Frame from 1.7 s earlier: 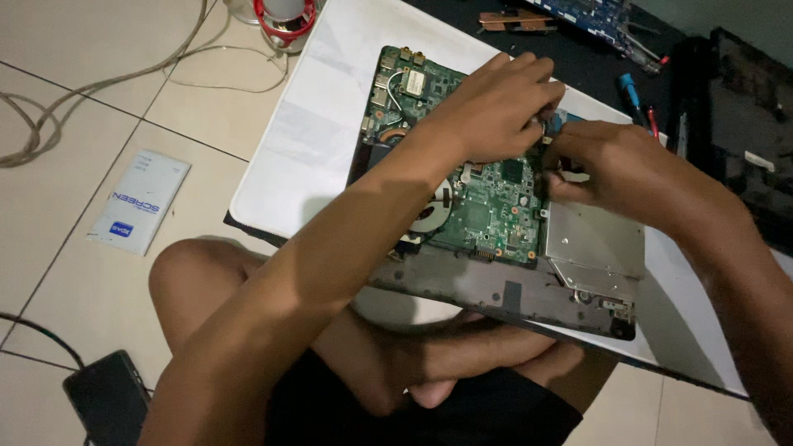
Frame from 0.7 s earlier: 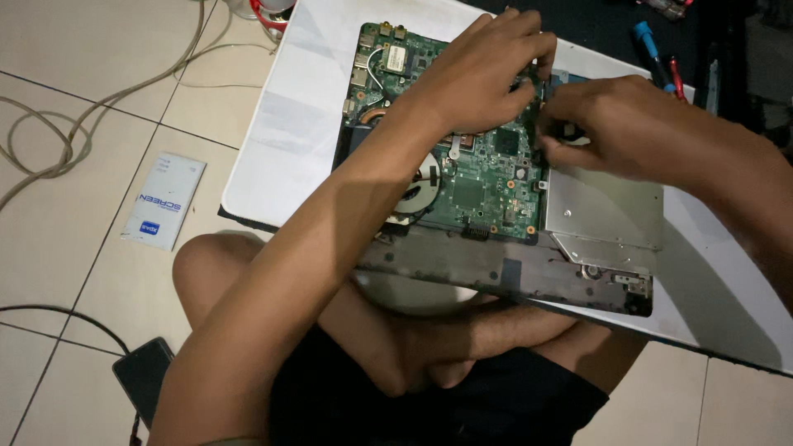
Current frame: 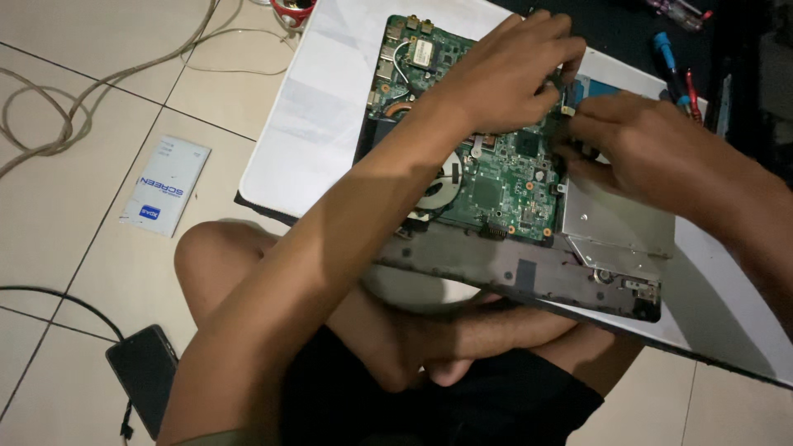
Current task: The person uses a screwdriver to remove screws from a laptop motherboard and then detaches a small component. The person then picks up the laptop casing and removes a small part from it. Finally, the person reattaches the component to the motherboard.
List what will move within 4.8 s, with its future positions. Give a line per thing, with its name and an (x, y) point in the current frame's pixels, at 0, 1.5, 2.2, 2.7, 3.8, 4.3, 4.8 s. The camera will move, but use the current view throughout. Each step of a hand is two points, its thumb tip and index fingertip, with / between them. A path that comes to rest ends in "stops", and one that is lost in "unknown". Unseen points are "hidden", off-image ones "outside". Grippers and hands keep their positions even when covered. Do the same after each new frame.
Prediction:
open laptop base with green motherboard: (512, 175) (512, 175) (514, 171) (530, 192) (591, 171) stops
black coin-cell battery with wire: hidden (612, 137) hidden hidden hidden (658, 59) hidden
left hand: (551, 86)/(561, 78) (558, 85)/(557, 81) (556, 83)/(559, 74) (533, 100)/(542, 52) (661, 40)/(659, 40) (640, 37)/(640, 39) (646, 31)/(644, 32)
right hand: (573, 162)/(565, 143) (575, 150)/(565, 138) (616, 139)/(621, 151) (641, 157)/(624, 159) (658, 38)/(649, 56) (633, 53)/(628, 51) (650, 37)/(634, 43)

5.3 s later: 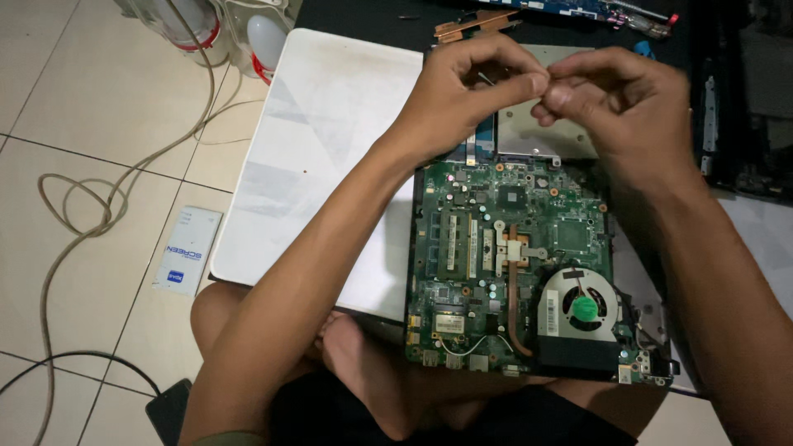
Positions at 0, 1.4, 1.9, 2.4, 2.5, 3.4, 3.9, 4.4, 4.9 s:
black coin-cell battery with wire: hidden hidden hidden hidden hidden (554, 156) (553, 154) (531, 130) (522, 127)
left hand: (545, 84)/(546, 82) (485, 159)/(501, 161) (479, 154)/(500, 160) (477, 154)/(500, 162) (479, 154)/(499, 162) (475, 162)/(503, 170) (484, 175)/(508, 165) stops
right hand: (544, 95)/(550, 74) (532, 165)/(517, 151) (527, 168)/(516, 151) (529, 172)/(516, 149) (529, 174)/(516, 150) (520, 167)/(513, 156) (522, 166)/(514, 155) (561, 171)/(558, 131) (528, 184)/(519, 165)

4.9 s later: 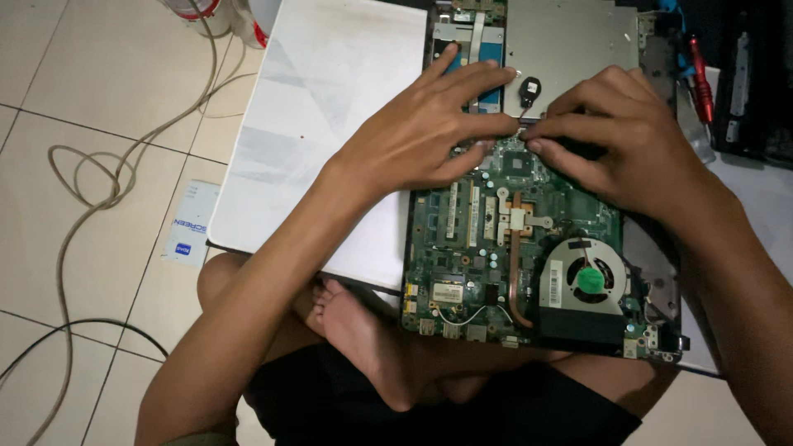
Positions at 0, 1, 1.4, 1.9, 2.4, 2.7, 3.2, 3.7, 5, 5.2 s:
left hand: (486, 146)/(513, 132) (485, 147)/(512, 135) (486, 146)/(515, 133) (483, 145)/(511, 134) (481, 142)/(513, 133) (485, 143)/(517, 129) (485, 141)/(518, 129) (489, 144)/(518, 131) (474, 137)/(514, 130) (472, 138)/(519, 131)
right hand: (535, 152)/(526, 131) (537, 148)/(525, 133) (537, 146)/(525, 129) (535, 148)/(523, 130) (537, 146)/(524, 129) (539, 147)/(530, 129) (538, 145)/(527, 128) (540, 136)/(535, 124) (537, 140)/(527, 127) (533, 141)/(524, 124)

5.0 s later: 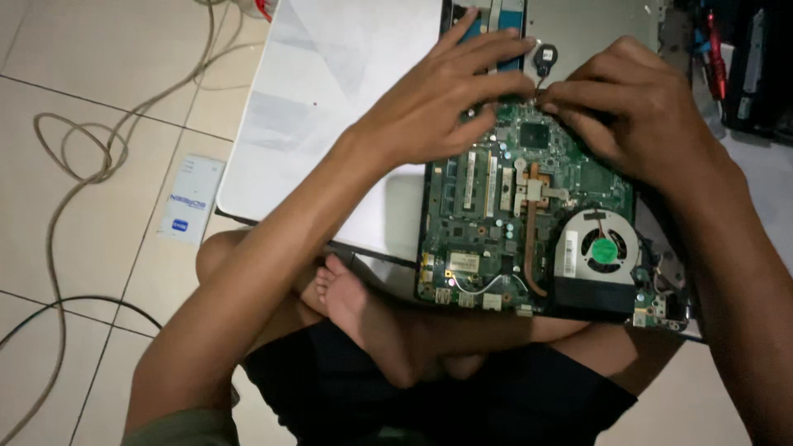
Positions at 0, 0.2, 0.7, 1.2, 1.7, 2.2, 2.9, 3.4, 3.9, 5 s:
left hand: (491, 107)/(531, 100) (488, 108)/(537, 101) (496, 111)/(542, 97) (495, 111)/(535, 100) (495, 107)/(537, 97) (496, 105)/(544, 93) (501, 108)/(540, 95) (492, 107)/(544, 91) (490, 105)/(543, 93) (494, 51)/(514, 52)
right hand: (552, 113)/(543, 98) (548, 113)/(541, 94) (546, 116)/(544, 99) (550, 117)/(546, 98) (551, 116)/(544, 99) (553, 116)/(545, 95) (558, 93)/(558, 88) (548, 115)/(544, 97) (557, 116)/(542, 93) (602, 76)/(590, 61)

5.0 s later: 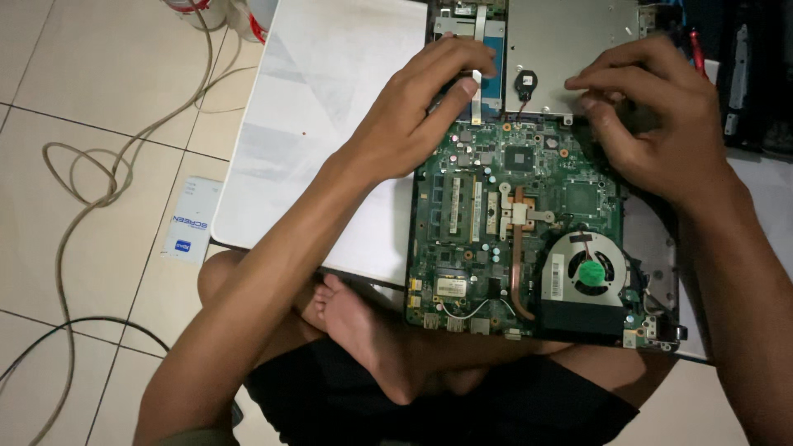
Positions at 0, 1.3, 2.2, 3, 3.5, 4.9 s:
left hand: (472, 82)/(493, 80) (491, 122)/(509, 100) (498, 156)/(520, 128) (490, 144)/(532, 118) (485, 145)/(523, 126) (480, 141)/(520, 120)
right hand: (586, 97)/(572, 83) (541, 132)/(538, 95) (540, 137)/(527, 123) (544, 138)/(532, 118) (538, 140)/(528, 119) (540, 123)/(542, 116)

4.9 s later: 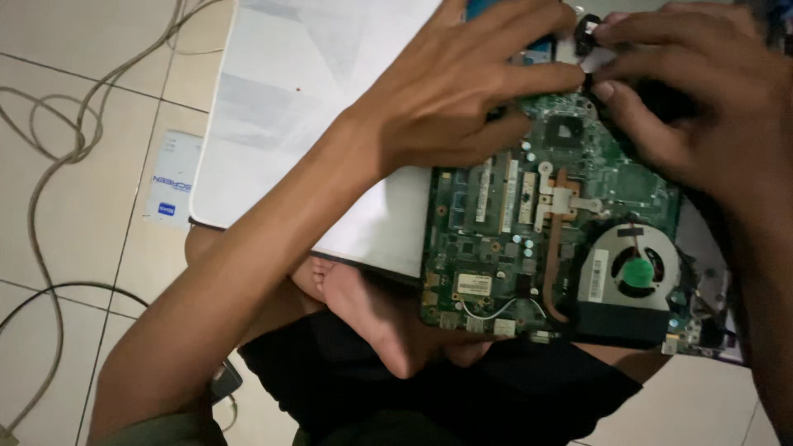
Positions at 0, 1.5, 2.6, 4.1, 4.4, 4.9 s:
left hand: (519, 104)/(577, 79) (510, 98)/(537, 75) (518, 97)/(538, 76) (574, 104)/(578, 92) (550, 63)/(556, 51) (545, 57)/(547, 50)
right hand: (596, 82)/(600, 74) (708, 32)/(724, 9) (587, 90)/(587, 81) (600, 103)/(598, 96) (596, 86)/(606, 67) (589, 71)/(604, 61)

